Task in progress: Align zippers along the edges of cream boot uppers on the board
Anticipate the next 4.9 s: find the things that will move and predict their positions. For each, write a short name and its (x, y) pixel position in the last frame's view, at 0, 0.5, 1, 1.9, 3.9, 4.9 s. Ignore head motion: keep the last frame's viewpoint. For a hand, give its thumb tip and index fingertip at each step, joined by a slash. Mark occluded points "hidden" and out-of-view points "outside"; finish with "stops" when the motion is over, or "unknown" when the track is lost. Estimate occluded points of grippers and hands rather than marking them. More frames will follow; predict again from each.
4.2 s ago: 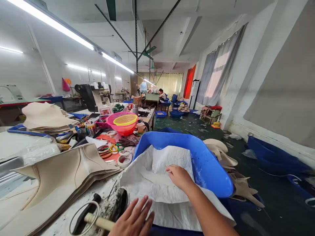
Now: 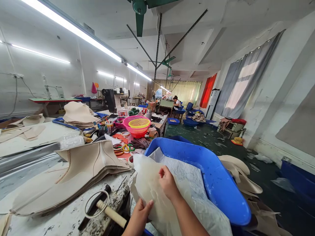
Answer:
translucent white toe stiffener: hidden (197, 222) (225, 186) hidden hidden hidden
right hand: (161, 180)/(160, 176) outside/(191, 217) (239, 189)/(229, 191) unknown

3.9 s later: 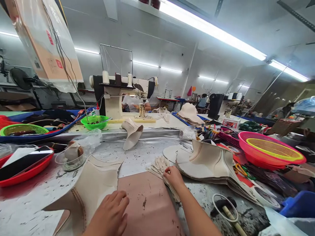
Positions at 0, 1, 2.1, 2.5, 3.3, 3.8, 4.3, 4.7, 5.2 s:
cream boot upper: (89, 193) (88, 226) (88, 226) (88, 226) (88, 226) (88, 226) (88, 226) (88, 226) (93, 218)
bunch of cream zippers: (165, 174) (172, 210) (170, 206) (166, 180) stops
left hand: (120, 214)/(127, 207) (153, 192)/(167, 210) outside outside outside outside outside outside (103, 154)/(100, 152)
right hand: (165, 173)/(165, 173) (187, 220)/(174, 201) (170, 210)/(167, 211) (163, 176)/(162, 178) (169, 206)/(164, 201) outside outside outside outside

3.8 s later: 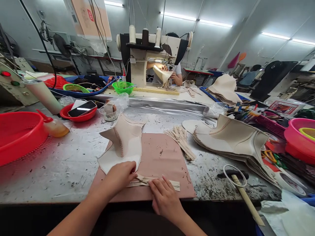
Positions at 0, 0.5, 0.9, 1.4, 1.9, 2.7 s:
cream boot upper: (124, 141) (124, 141) (124, 141) (124, 145) (128, 129) (131, 136)
cream zipper: (153, 182) (157, 181) (156, 181) (144, 182) stops
left hand: (135, 173)/(133, 175) (141, 177)/(142, 179) (136, 181)/(134, 183) (129, 109)/(126, 108) (121, 129)/(119, 127) (122, 149)/(121, 147)
right hand: (156, 195)/(148, 181) (156, 192)/(152, 181) (157, 190)/(153, 180) (145, 188)/(142, 181) (156, 134)/(145, 142) (149, 128)/(149, 131)

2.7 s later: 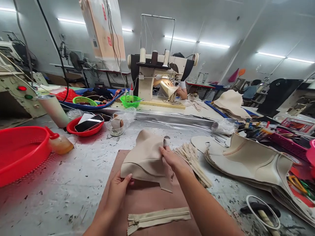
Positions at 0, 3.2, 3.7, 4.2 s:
cream boot upper: (147, 161) hidden hidden (158, 182)
cream zipper: (158, 218) (150, 225) (151, 224) (159, 223)
left hand: (134, 173)/(131, 169) outside/(139, 230) outside/(141, 231) outside/(146, 221)

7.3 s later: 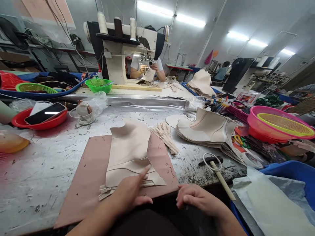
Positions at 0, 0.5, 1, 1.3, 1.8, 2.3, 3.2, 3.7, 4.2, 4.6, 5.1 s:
translucent white toe stiffener: hidden hidden hidden (125, 193) (145, 196) hidden hidden hidden hidden hidden hidden
cream boot upper: (129, 154) (113, 158) (129, 192) (114, 169) (115, 166) (115, 184) (117, 183) (119, 183) (117, 184) (120, 183) (125, 184)
cream zipper: (123, 188) (115, 185) (103, 162) (98, 152) (97, 155) (111, 166) (100, 197) (101, 195) (105, 193) (108, 192) (118, 185)
left hand: (147, 190)/(146, 168) (95, 180)/(90, 169) (25, 195)/(45, 184) (88, 155)/(83, 154) (87, 165)/(87, 163) (97, 174)/(99, 173) (83, 225)/(93, 224) (84, 225)/(99, 210) (96, 221)/(100, 212) (100, 211)/(106, 201) (109, 207)/(112, 202)
right hand: (180, 195)/(178, 205) (118, 151)/(124, 153) (131, 151)/(127, 154) (130, 197)/(117, 179) (131, 175)/(122, 169) unknown

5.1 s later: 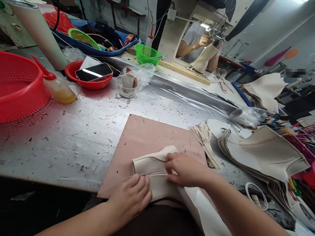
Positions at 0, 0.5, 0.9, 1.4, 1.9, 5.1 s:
cream boot upper: (165, 177) (165, 176) (174, 177) (174, 174) (173, 171) hidden
cream zipper: (157, 174) (157, 173) (163, 170) (165, 170) (169, 167) hidden
left hand: (147, 193)/(149, 189) (158, 192)/(160, 186) (160, 186)/(167, 182) (171, 189)/(178, 179) (176, 185)/(180, 178) unknown
right hand: (167, 179)/(169, 179) (165, 174)/(168, 174) (191, 180)/(193, 176) (186, 175)/(189, 171) (190, 170)/(194, 166) unknown

